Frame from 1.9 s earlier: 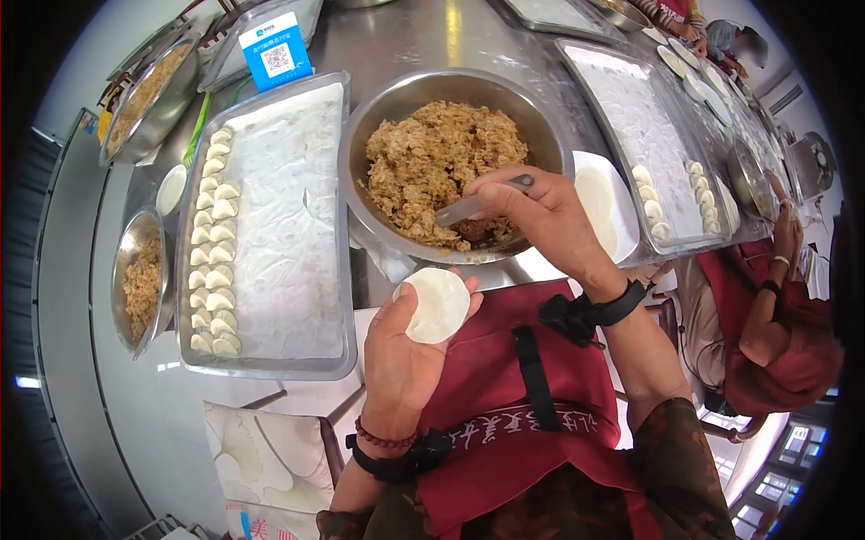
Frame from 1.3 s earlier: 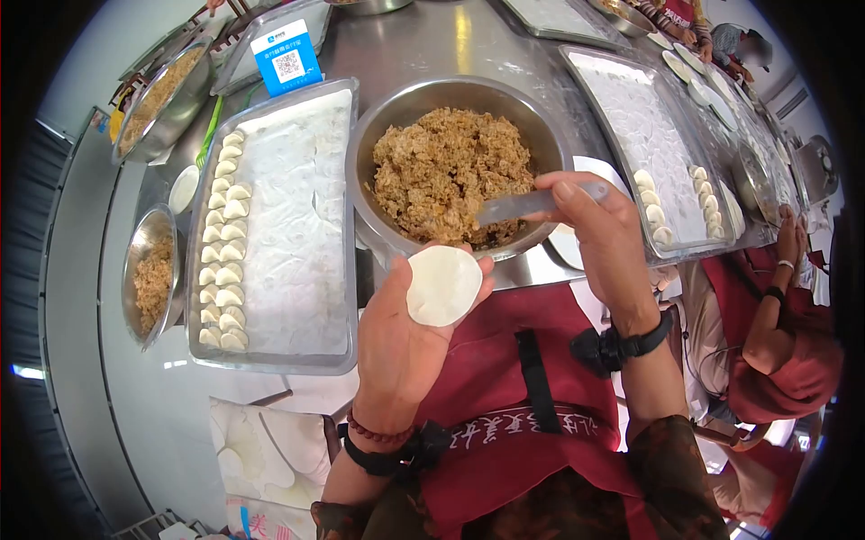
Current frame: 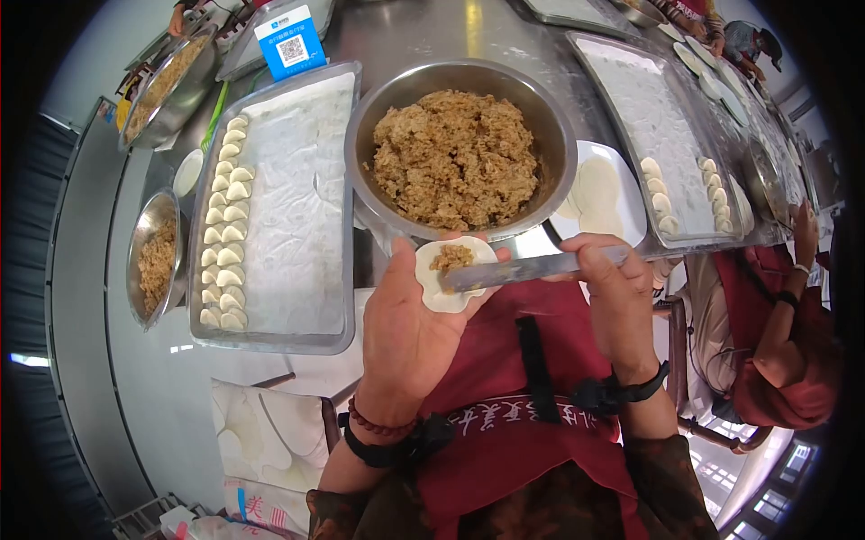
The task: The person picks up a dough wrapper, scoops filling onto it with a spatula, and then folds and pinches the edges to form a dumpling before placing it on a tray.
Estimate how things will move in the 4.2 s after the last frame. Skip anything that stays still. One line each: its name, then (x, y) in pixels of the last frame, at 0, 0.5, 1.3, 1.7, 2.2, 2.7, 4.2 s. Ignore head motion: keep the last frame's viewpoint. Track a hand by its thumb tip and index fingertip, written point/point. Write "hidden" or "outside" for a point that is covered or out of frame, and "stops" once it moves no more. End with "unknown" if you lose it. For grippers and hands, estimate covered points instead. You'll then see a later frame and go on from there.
flat metal spatula: (527, 269) (495, 312) (516, 228) (500, 249) (494, 305) (520, 218) (522, 215)
round dumpling wrapper: (454, 273) (438, 288) (445, 266) (446, 265) (443, 271) (454, 283) (501, 310)
left hand: (395, 242)/(457, 227) (377, 260)/(443, 250) (389, 238)/(442, 222) (394, 233)/(442, 218) (396, 241)/(441, 227) (402, 252)/(455, 247) (440, 263)/(512, 269)
right hand: (591, 248)/(566, 240) (527, 353)/(526, 335) (552, 228)/(538, 216) (535, 273)/(527, 256) (522, 347)/(520, 328) (545, 236)/(546, 219) (534, 329)/(536, 316)

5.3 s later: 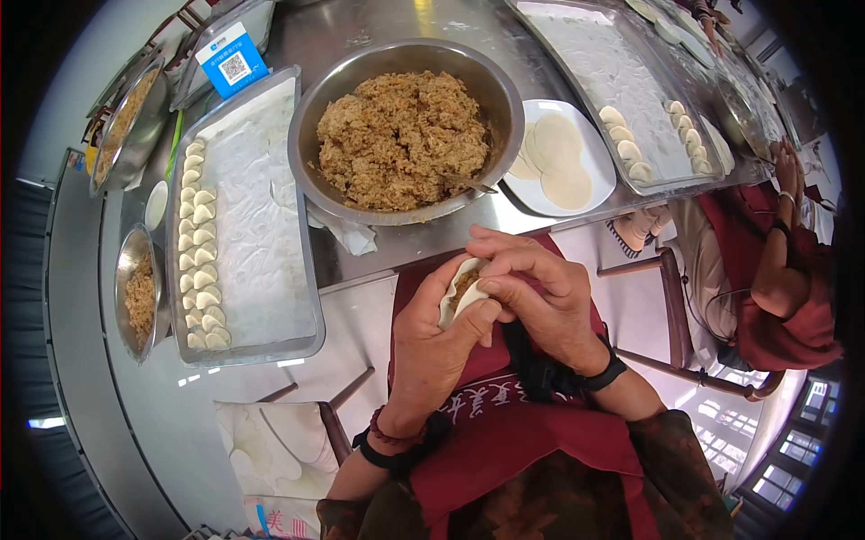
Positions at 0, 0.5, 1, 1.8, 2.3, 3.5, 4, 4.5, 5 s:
round dumpling wrapper: (465, 290) (458, 287) (461, 286) (475, 294) (484, 285) (475, 310) (475, 309) (469, 316) (459, 307)
left hand: (491, 301)/(479, 257) (458, 300)/(458, 257) (470, 298)/(464, 252) (486, 299)/(471, 247) (478, 296)/(482, 256) (456, 313)/(487, 279) (460, 295)/(489, 280) (427, 260)/(489, 274) (422, 266)/(488, 270)
right hand: (488, 283)/(486, 270) (491, 291)/(476, 249) (494, 277)/(476, 265) (501, 288)/(486, 280) (494, 289)/(485, 272) (491, 308)/(487, 294) (489, 311)/(483, 295) (489, 310)/(480, 294) (480, 313)/(472, 290)

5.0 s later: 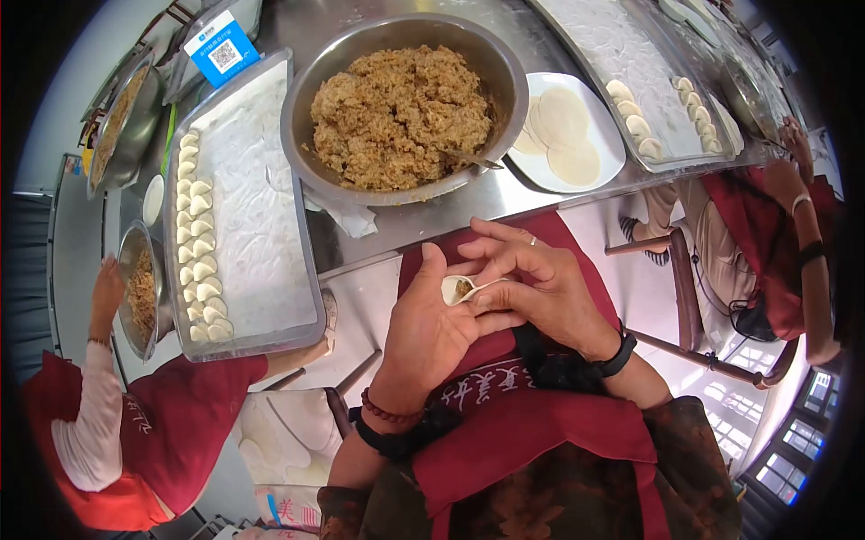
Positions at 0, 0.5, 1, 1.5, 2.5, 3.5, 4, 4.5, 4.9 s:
round dumpling wrapper: (464, 290) (469, 293) (473, 279) (488, 277) (489, 272) (472, 287) (476, 286) (478, 280) (481, 277)
left hand: (424, 247)/(494, 250) (427, 239)/(503, 253) (435, 251)/(491, 246) (463, 255)/(501, 250) (458, 249)/(506, 248) (436, 243)/(503, 240) (437, 245)/(501, 239) (458, 259)/(488, 240) (460, 260)/(490, 232)
right hand: (486, 296)/(478, 271) (486, 300)/(470, 283) (487, 286)/(476, 268) (488, 283)/(484, 262) (491, 274)/(482, 260) (491, 286)/(476, 275) (494, 284)/(477, 267) stops

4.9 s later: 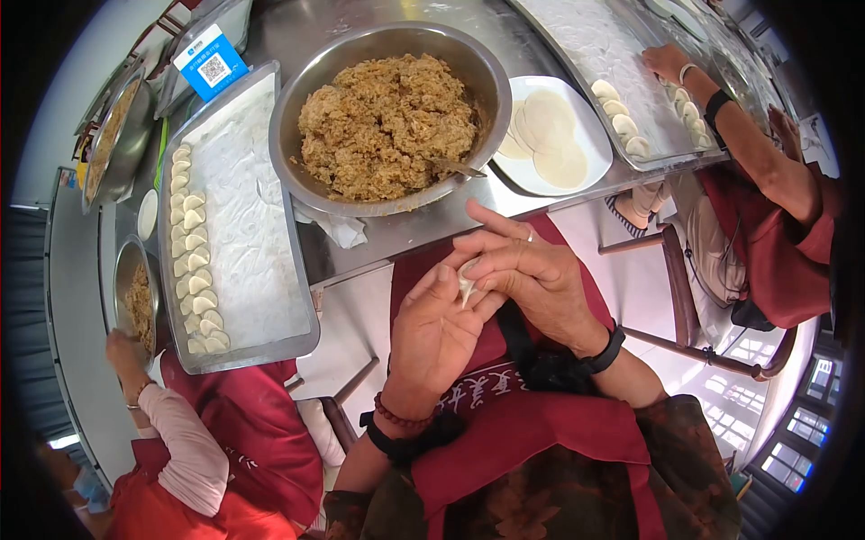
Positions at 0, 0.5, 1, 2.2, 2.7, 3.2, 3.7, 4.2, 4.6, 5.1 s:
round dumpling wrapper: (468, 283) (471, 286) (471, 274) hidden (492, 281) (495, 266) (621, 80) (600, 72) (587, 77) (590, 72)
left hand: (446, 267)/(476, 238) (448, 267)/(473, 236) (436, 268)/(467, 232) (410, 253)/(493, 246) (411, 251)/(494, 244) (423, 227)/(502, 228) (451, 221)/(502, 233) (457, 227)/(498, 241) (460, 225)/(500, 238) (468, 219)/(497, 238)
right hand: (482, 284)/(470, 271) (478, 297)/(468, 266) (481, 299)/(469, 242) (483, 305)/(477, 298) (491, 288)/(480, 275) (518, 255)/(507, 254) (632, 82)/(625, 78) (597, 64)/(591, 64) (584, 72)/(579, 69) (601, 67)/(592, 59)

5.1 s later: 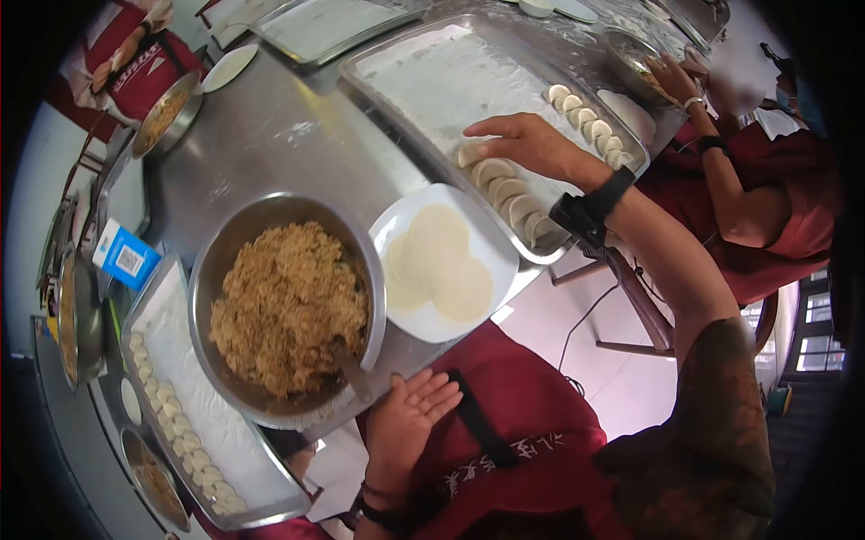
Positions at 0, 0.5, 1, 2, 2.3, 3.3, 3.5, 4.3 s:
flat metal spatula: (351, 370) (351, 370) (351, 370) (351, 370) (341, 373) (278, 301) (294, 319) (285, 345)
round dumpling wrapper: (438, 236) (438, 236) (433, 234) (384, 435) (371, 447) (364, 441) (359, 442) (351, 442)
left hand: (391, 377)/(427, 373) (402, 401)/(431, 394) (404, 408)/(433, 398) (348, 457)/(361, 419) (332, 461)/(346, 431) (324, 451)/(343, 430) (318, 452)/(338, 430) (312, 455)/(328, 432)
right hand: (480, 153)/(469, 141) (423, 276)/(425, 255) (426, 263)/(427, 250) (379, 401)/(366, 376) (347, 394)/(341, 381) (284, 308)/(277, 295) (298, 332)/(291, 320) (295, 355)/(287, 344)

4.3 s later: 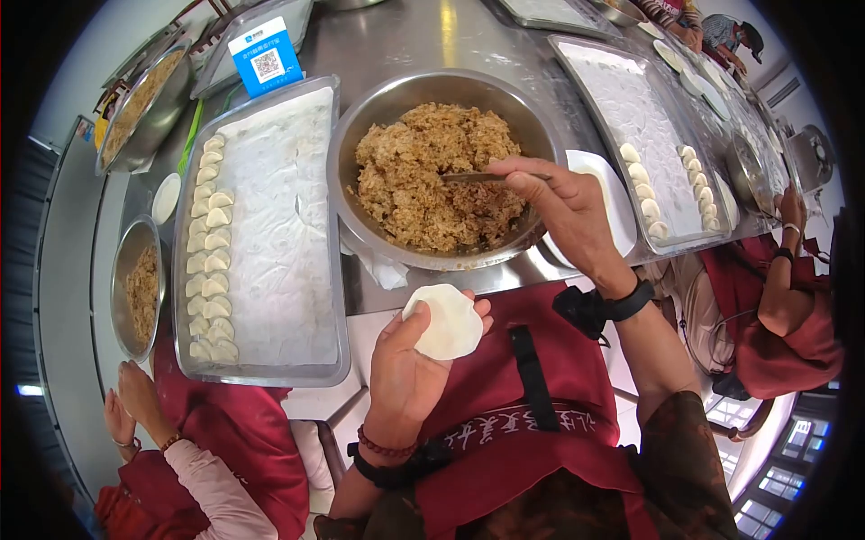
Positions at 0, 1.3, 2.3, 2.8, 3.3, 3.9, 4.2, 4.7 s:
flat metal spatula: (487, 177) (507, 250) (477, 345) (533, 260) (524, 246) stops
round dumpling wrapper: (442, 321) (433, 292) (427, 319) (444, 335) (477, 327) (500, 336) (514, 334) (510, 343)
left hand: (423, 305)/(447, 290) (366, 267)/(427, 241) (354, 298)/(426, 276) (384, 309)/(444, 298) (420, 297)/(482, 291) (441, 301)/(505, 295) (505, 329)/(523, 302) (526, 346)/(526, 311)
right hand: (514, 180)/(497, 173) (573, 249)/(550, 232) (531, 405)/(521, 385) (561, 288)/(561, 279) (531, 260)/(536, 237) (527, 366)/(529, 352) (531, 347)/(531, 338) (526, 332)/(524, 318)

